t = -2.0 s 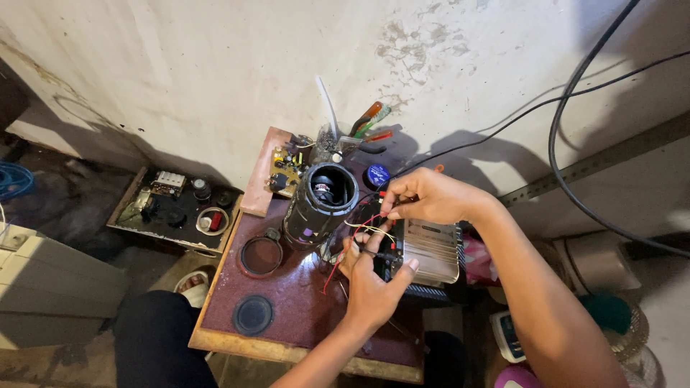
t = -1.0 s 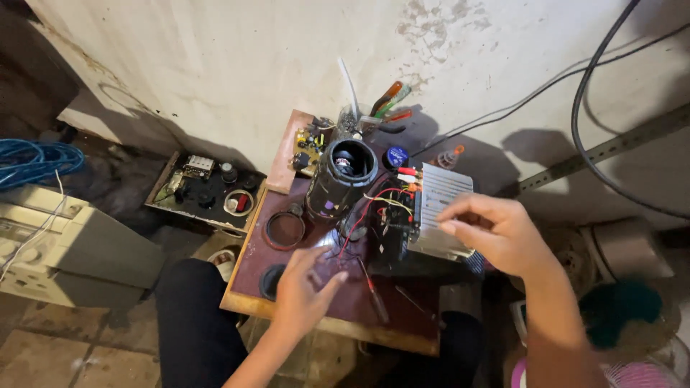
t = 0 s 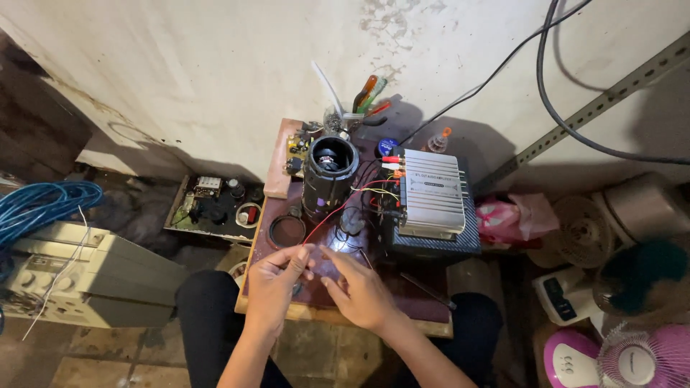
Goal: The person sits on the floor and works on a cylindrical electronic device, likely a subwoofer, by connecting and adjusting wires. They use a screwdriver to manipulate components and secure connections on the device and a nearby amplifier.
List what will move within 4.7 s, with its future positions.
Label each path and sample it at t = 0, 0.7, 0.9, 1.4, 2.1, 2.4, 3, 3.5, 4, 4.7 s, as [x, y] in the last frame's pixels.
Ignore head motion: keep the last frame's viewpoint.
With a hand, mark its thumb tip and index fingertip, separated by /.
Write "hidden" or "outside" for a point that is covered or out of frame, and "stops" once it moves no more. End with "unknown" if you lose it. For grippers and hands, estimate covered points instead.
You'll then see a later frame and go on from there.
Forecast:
thin red wire: [332, 212] [334, 195] [331, 204] stops
thin black wire: [343, 242] [343, 242] [343, 242] [368, 223] [360, 236] [353, 247] [349, 245] [342, 236] [332, 238] [338, 245]
left hand: [306, 251]/[314, 246] [298, 230]/[302, 223] [298, 239]/[286, 214] [386, 231]/[383, 233] [383, 246]/[383, 241] [374, 264]/[375, 257] [357, 259]/[337, 242] [348, 244]/[353, 252] [323, 248]/[331, 259] [333, 247]/[330, 255]
right hand: [324, 282]/[320, 246] [327, 290]/[327, 260] [354, 290]/[353, 276] [393, 290]/[390, 282] [397, 297]/[394, 291] [390, 293]/[385, 284] [381, 282]/[383, 262] [376, 296]/[381, 265] [365, 290]/[362, 271] [333, 269]/[327, 259]

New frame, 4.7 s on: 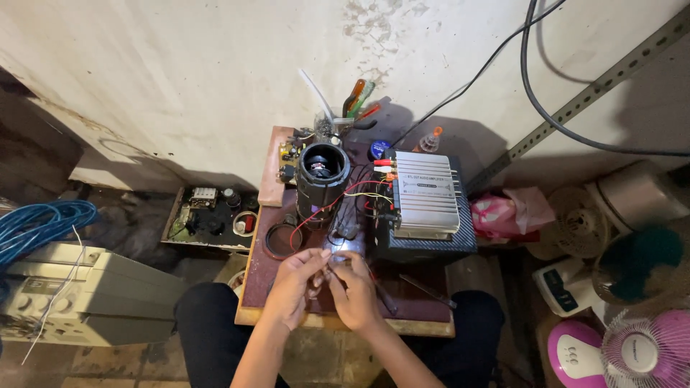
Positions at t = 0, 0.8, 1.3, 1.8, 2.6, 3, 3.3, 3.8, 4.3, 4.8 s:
thin black wire: [335, 250] [341, 275] [360, 276] [378, 268] [372, 261] [389, 253] [371, 202] [359, 217] [356, 219] [353, 223]
left hand: [330, 252]/[327, 260] [324, 254]/[327, 263] [395, 314]/[394, 305] [359, 255]/[368, 276] [390, 285]/[390, 291] [386, 266]/[392, 271] [402, 229]/[378, 201] [412, 219]/[385, 193] stops
right hand: [332, 274]/[325, 265] [376, 298]/[367, 298] [378, 252]/[363, 258] [401, 260]/[390, 259] [385, 272]/[383, 276] [402, 234]/[404, 233] [394, 172]/[397, 173] [386, 176]/[387, 175] [383, 179]/[384, 179] [382, 179]/[384, 180]

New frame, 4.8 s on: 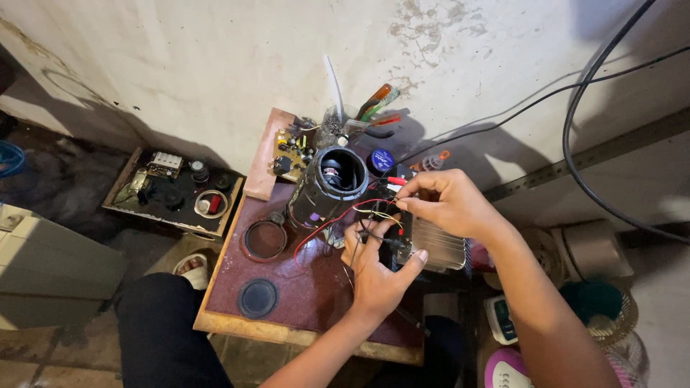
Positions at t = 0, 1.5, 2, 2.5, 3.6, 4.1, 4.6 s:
thin black wire: [357, 244] [316, 265] [322, 251] [343, 269] [376, 254] stops
left hand: [424, 255]/[400, 220] [281, 273]/[279, 269] [297, 296]/[299, 298] [320, 293]/[322, 306] [433, 259]/[405, 221] stops
right hand: [398, 204]/[400, 204] [379, 303]/[379, 302] [397, 300]/[396, 293] [393, 300]/[389, 298] [411, 206]/[409, 208] stops

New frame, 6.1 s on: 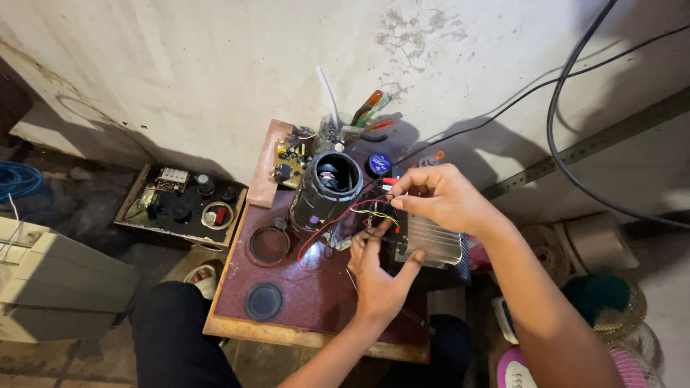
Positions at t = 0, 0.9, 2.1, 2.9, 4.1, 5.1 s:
thin black wire: [369, 226] [335, 289] [316, 342] [318, 330] [358, 248] [372, 258]
left hand: [420, 254]/[389, 219] [376, 306]/[378, 316] outside outside [406, 300]/[370, 259] [431, 260]/[395, 219]
right hand: [393, 202]/[394, 202] [378, 285]/[377, 279] [343, 361]/[345, 361] [354, 342]/[354, 341] [411, 220]/[411, 218] [395, 204]/[391, 197]

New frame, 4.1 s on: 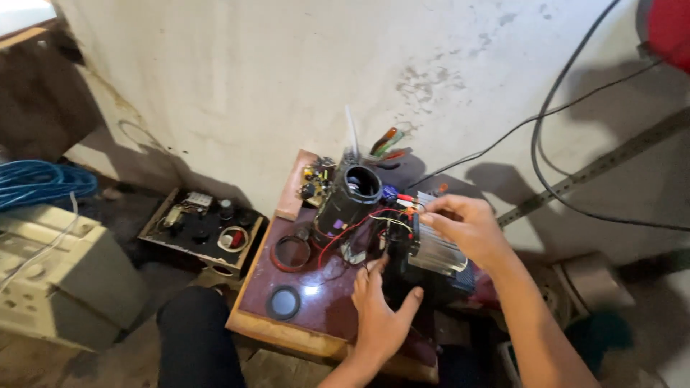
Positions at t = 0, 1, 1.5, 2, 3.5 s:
thin black wire: [377, 242] [388, 256] [388, 259] stops
left hand: [418, 292]/[386, 256] [439, 259]/[408, 224] stops
right hand: [423, 218]/[423, 218] [409, 210]/[405, 204] [410, 211]/[405, 206] stops

